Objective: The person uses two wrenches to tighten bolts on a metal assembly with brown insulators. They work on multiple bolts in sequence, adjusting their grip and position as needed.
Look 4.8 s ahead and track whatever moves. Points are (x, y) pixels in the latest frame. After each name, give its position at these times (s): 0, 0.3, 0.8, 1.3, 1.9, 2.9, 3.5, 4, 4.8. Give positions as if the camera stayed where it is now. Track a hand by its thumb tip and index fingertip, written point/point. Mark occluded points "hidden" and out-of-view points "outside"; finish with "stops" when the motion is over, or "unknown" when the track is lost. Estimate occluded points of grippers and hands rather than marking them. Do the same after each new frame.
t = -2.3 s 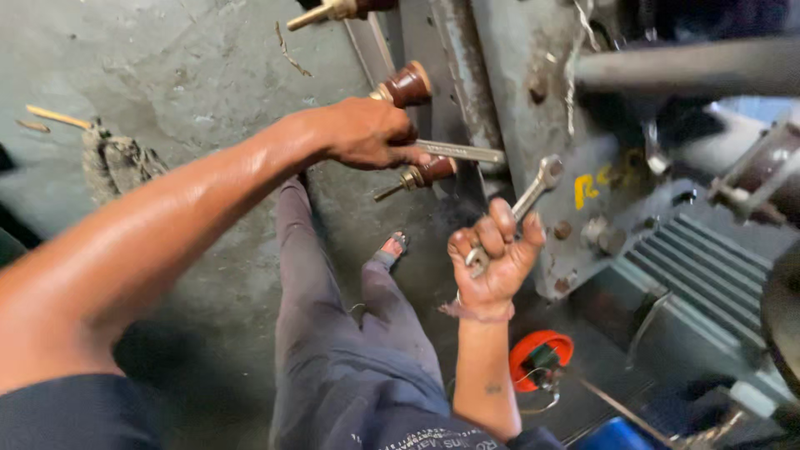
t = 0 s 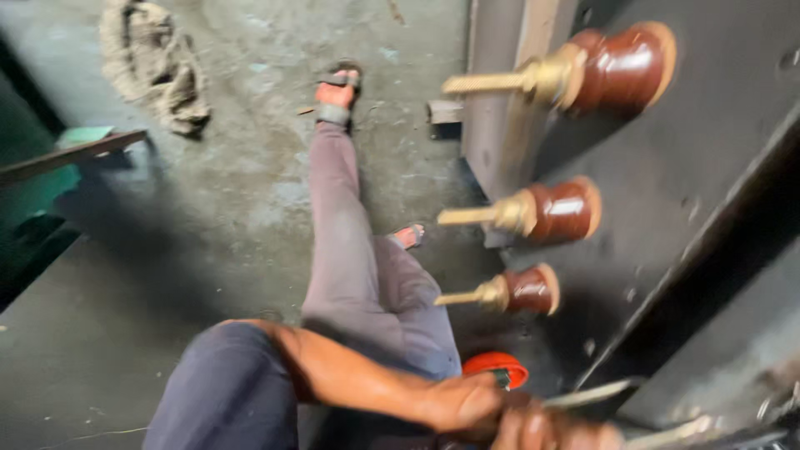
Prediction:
silver open-end wrench: (650, 440) (619, 421) outside outside (486, 409) (501, 358) (428, 114) (419, 101) (541, 384)
long silver ring wrench: (562, 401) (546, 330) (523, 233) (499, 170) (513, 189) (428, 78) (428, 78) (441, 79) (404, 389)
left hand: (504, 419)/(519, 408) (517, 387)/(532, 370) (534, 365)/(523, 352) (518, 326)/(500, 310) (545, 313)/(580, 292) (301, 303)/(299, 294) (377, 198)/(381, 194) (379, 214)/(387, 215) (385, 400)/(389, 386)
right hand: (525, 388)/(571, 435) (497, 380)/(640, 421) outside outside (461, 411)/(455, 424) (475, 364)/(491, 378) (423, 125)/(428, 124) (417, 116)/(425, 117) (503, 387)/(500, 391)

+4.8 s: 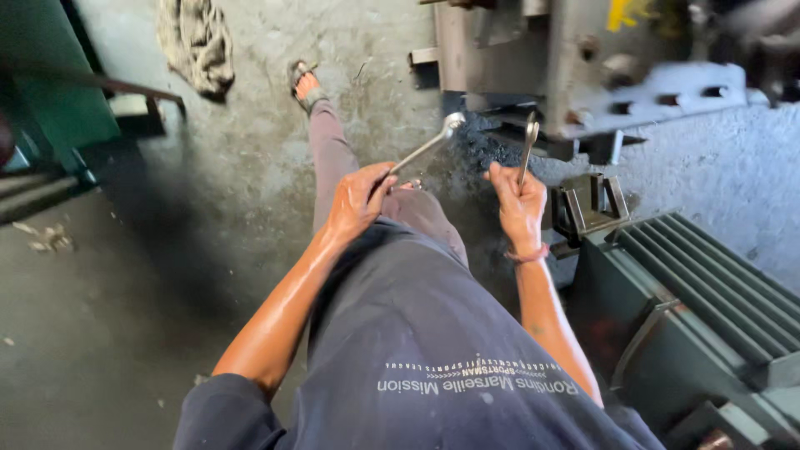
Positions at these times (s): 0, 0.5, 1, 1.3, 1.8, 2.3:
silver open-end wrench: (526, 156) (519, 208) (501, 196) (502, 205) (496, 213) (493, 212)
long silver ring wrench: (408, 160) (455, 48) outside outside outside outside
left hand: (393, 180)/(395, 169) (458, 55)/(438, 45) (468, 1)/outside (484, 1)/outside outside outside
right hand: (495, 172)/(495, 185) (491, 213)/(501, 241) (475, 199)/(489, 230) (475, 211)/(487, 240) stops

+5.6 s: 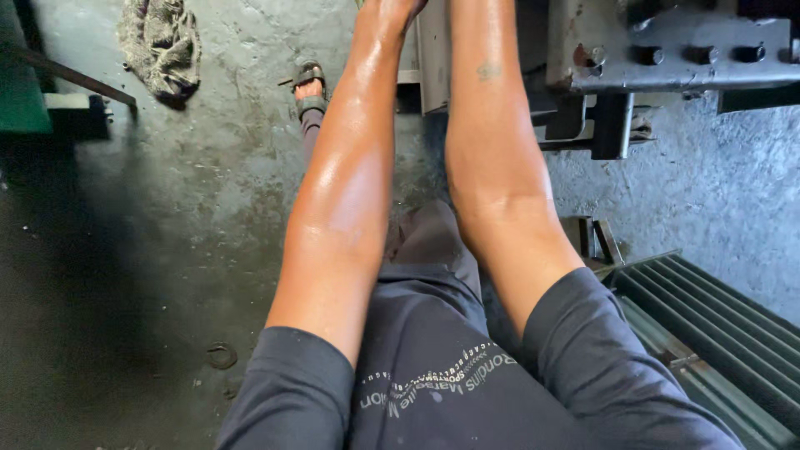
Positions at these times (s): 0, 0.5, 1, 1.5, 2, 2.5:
silver open-end wrench: hidden hidden outside (465, 28) (442, 127) (465, 197)
long silver ring wrench: hidden hidden hidden (425, 45) (413, 133) (446, 100)

